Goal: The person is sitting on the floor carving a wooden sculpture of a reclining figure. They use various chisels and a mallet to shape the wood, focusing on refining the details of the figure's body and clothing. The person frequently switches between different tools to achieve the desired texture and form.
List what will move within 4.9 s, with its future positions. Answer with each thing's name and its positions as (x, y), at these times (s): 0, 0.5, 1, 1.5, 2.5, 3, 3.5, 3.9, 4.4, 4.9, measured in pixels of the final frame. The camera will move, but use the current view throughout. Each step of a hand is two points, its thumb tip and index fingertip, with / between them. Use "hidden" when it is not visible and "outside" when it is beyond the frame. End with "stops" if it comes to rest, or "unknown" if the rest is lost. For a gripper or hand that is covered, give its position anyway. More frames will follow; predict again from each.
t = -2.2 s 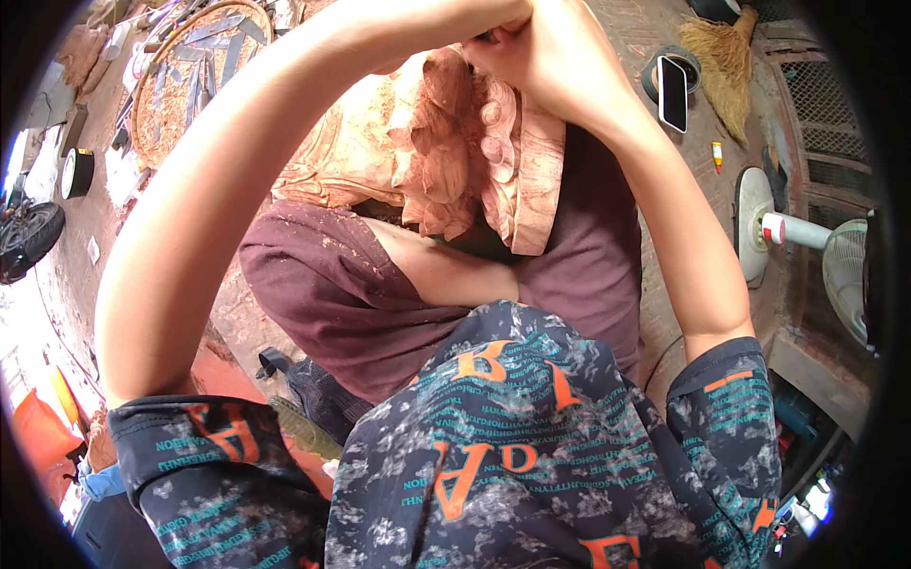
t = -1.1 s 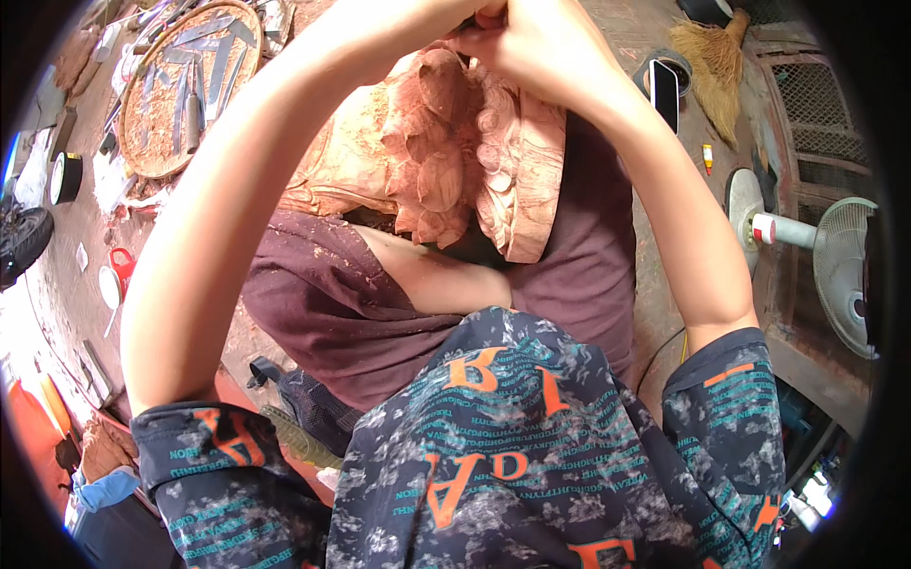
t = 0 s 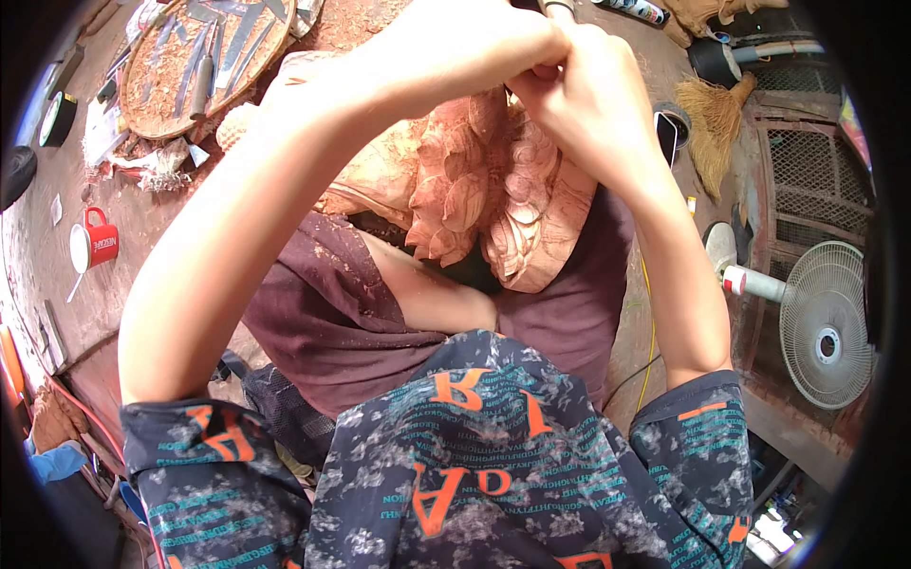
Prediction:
wide dark steel scraper blade: hidden hidden hidden hidden (604, 34) (549, 74) (560, 63) (561, 81) (576, 89) (583, 101)
left hand: (572, 45)/(528, 50) (582, 37)/(517, 38) (564, 42)/(496, 31) (556, 45)/(480, 30) (597, 81)/(590, 75) (522, 94)/(532, 89) (517, 83)/(526, 81) (513, 82)/(524, 83) (512, 80)/(519, 82) (507, 72)/(512, 76)
right hand: (528, 66)/(519, 61) (509, 63)/(532, 51) (506, 61)/(533, 50) (502, 57)/(522, 43) (555, 81)/(578, 65) (501, 93)/(526, 84) (508, 72)/(530, 70) (509, 87)/(531, 81) (524, 85)/(542, 90) (521, 76)/(546, 94)

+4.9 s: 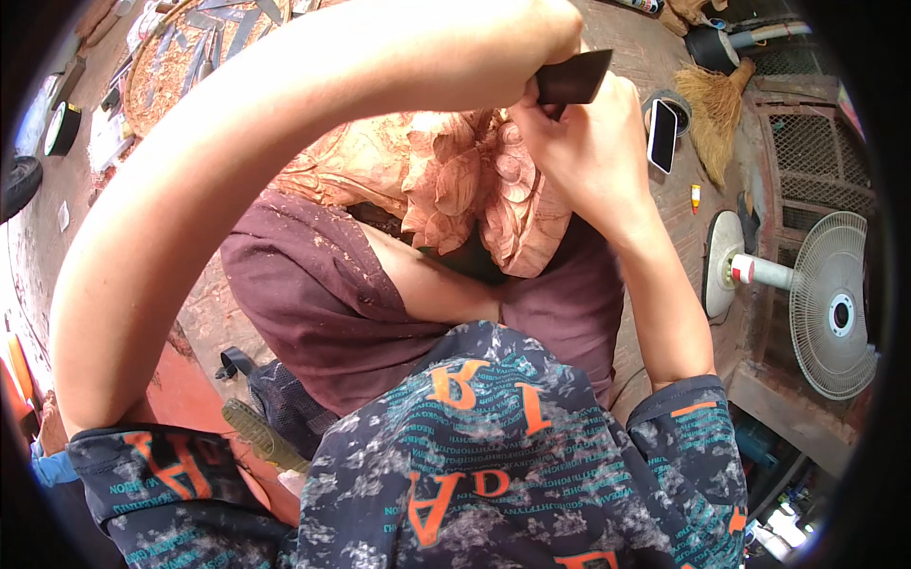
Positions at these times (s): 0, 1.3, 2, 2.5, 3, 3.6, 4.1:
wide dark steel scraper blade: (571, 80) (588, 69) (566, 59) (575, 92) (604, 114) outside (460, 23)
left hand: (490, 54)/(498, 60) (521, 56)/(528, 62) (518, 61)/(524, 64) (502, 79)/(513, 85) (530, 58)/(550, 62) outside (466, 72)/(463, 56)
right hand: (506, 58)/(534, 75) (503, 71)/(539, 69) (500, 58)/(542, 82) (499, 80)/(536, 90) (523, 107)/(553, 53) (581, 23)/(542, 39) (452, 119)/(444, 80)

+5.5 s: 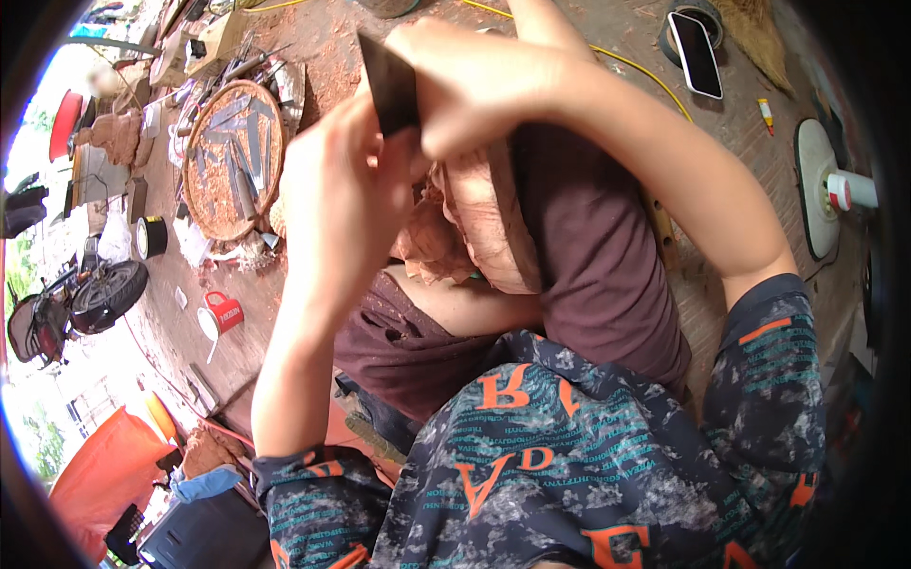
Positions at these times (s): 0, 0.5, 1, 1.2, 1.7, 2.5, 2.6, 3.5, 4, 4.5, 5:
wide dark steel scraper blade: (393, 92) (366, 75) (287, 282) (331, 265) (359, 261) (227, 176) (226, 179) (225, 200) stops
tapered shiny steel scraper blade: hidden hidden hidden hidden hidden hidden hidden (254, 167) (398, 291) (430, 257) (431, 275)
left hand: (411, 115)/(406, 109) (389, 99)/(387, 95) (295, 268)/(285, 243) (351, 260)/(343, 234) (375, 252)/(372, 228) (233, 179)/(232, 178) (233, 183)/(231, 181) (253, 143)/(251, 151) (434, 277)/(406, 244) (456, 246)/(430, 219) (449, 252)/(420, 228)
right hand: (415, 171)/(384, 127) (375, 145)/(349, 114) (461, 182)/(460, 177) (482, 244)/(491, 240) (496, 231)/(505, 228) (521, 228)/(531, 232) (520, 229)/(532, 232) (511, 234)/(519, 235) (456, 234)/(416, 193) (435, 217)/(412, 176) (446, 220)/(412, 185)

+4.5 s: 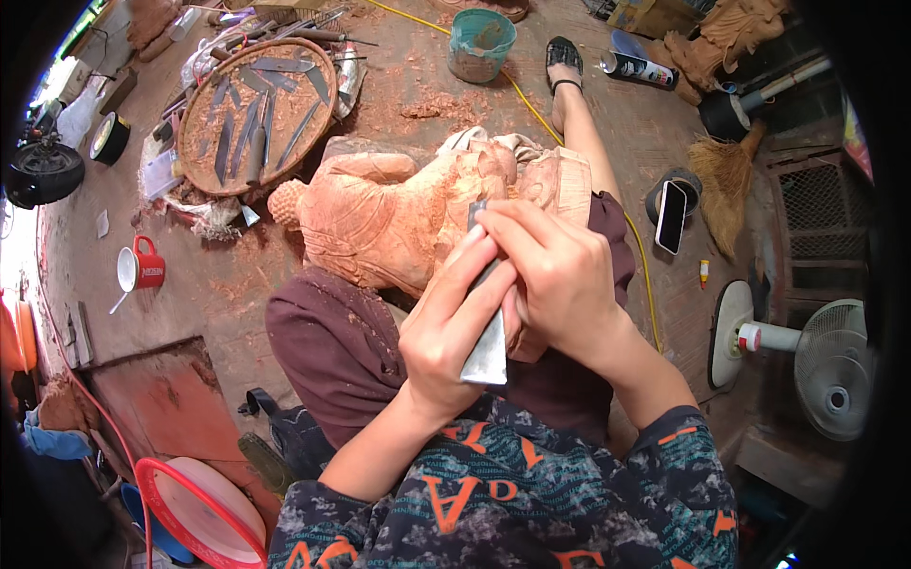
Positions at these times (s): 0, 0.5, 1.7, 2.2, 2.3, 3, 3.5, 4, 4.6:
tapered shiny steel scraper blade: (484, 299) (479, 314) (508, 189) (494, 181) (495, 210) (486, 180) (477, 182) (489, 183) (504, 182)
left hand: (509, 298)/(508, 269) (507, 300)/(507, 273) (648, 141)/(608, 77) (618, 124)/(584, 58) (617, 127)/(582, 60) (588, 112)/(537, 34) (569, 99)/(488, 30) (596, 114)/(522, 31) (616, 133)/(578, 52)
right hand: (500, 269)/(497, 230) (502, 275)/(492, 236) (491, 224)/(487, 189) (488, 221)/(485, 180) (495, 228)/(490, 186) (483, 220)/(479, 172) (499, 210)/(480, 163) (484, 209)/(475, 159) (509, 199)/(496, 145)

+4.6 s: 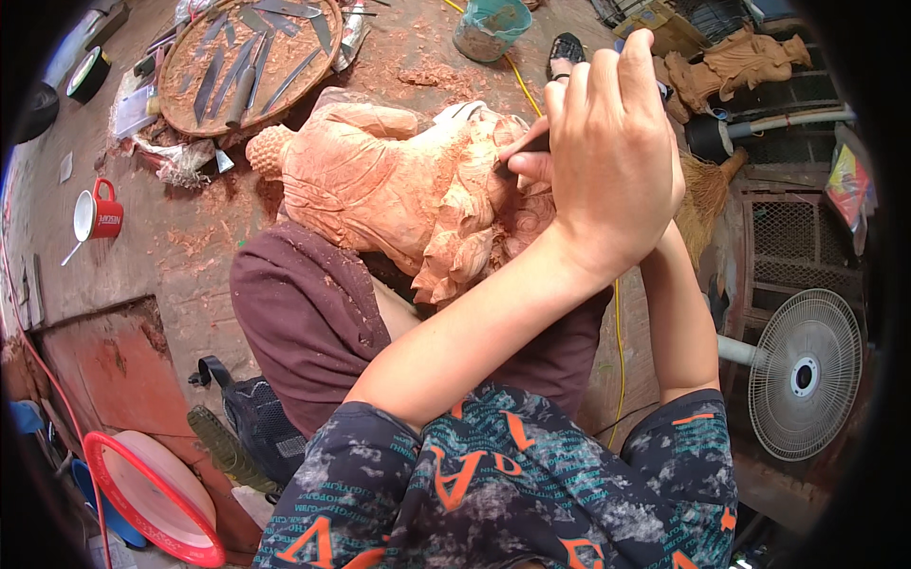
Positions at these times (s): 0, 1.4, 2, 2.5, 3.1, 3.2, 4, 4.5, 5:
tapered shiny steel scraper blade: (531, 148) (533, 162) (524, 158) (511, 179) (518, 163) (518, 146) (517, 161) (527, 192) (550, 148)
left hand: (648, 124)/(634, 45) (650, 122)/(649, 71) (643, 127)/(637, 78) (638, 123)/(627, 70) (634, 117)/(633, 61) (634, 116)/(639, 61) (631, 109)/(615, 36) (653, 150)/(661, 76) (648, 157)/(663, 107)
right hand: (530, 166)/(523, 111) (568, 158)/(542, 94) (554, 161)/(535, 99) (535, 162)/(523, 103) (515, 163)/(505, 105) (517, 160)/(508, 105) (526, 165)/(516, 114) (506, 179)/(505, 130) (532, 182)/(529, 138)

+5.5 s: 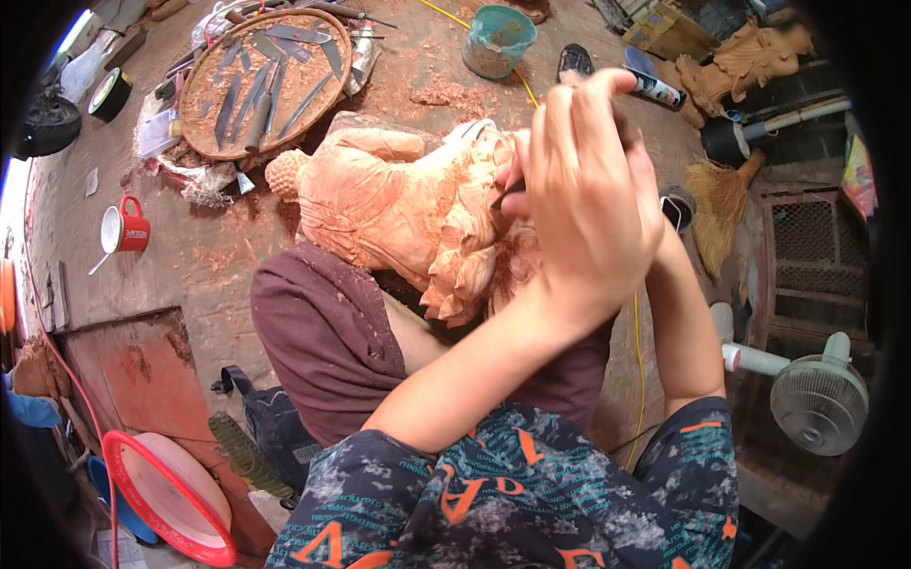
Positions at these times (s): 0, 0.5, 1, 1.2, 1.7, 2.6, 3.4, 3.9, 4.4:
tapered shiny steel scraper blade: (514, 189) (508, 301) (496, 285) (488, 276) (451, 286) (462, 123) (499, 88) (494, 78) (500, 80)
left hand: (628, 124)/(618, 69) (516, 329)/(534, 293) (503, 308)/(526, 268) (498, 302)/(520, 261) (492, 292)/(492, 258) (531, 165)/(513, 152) (554, 104)/(508, 113) (536, 94)/(491, 108) (553, 103)/(508, 108)
right hand: (528, 195)/(525, 157) (523, 268)/(521, 228) (509, 255)/(514, 230) (506, 248)/(513, 227) (499, 284)/(511, 245) (492, 179)/(486, 162) (467, 158)/(471, 126) (471, 148)/(465, 118) (462, 158)/(467, 123)

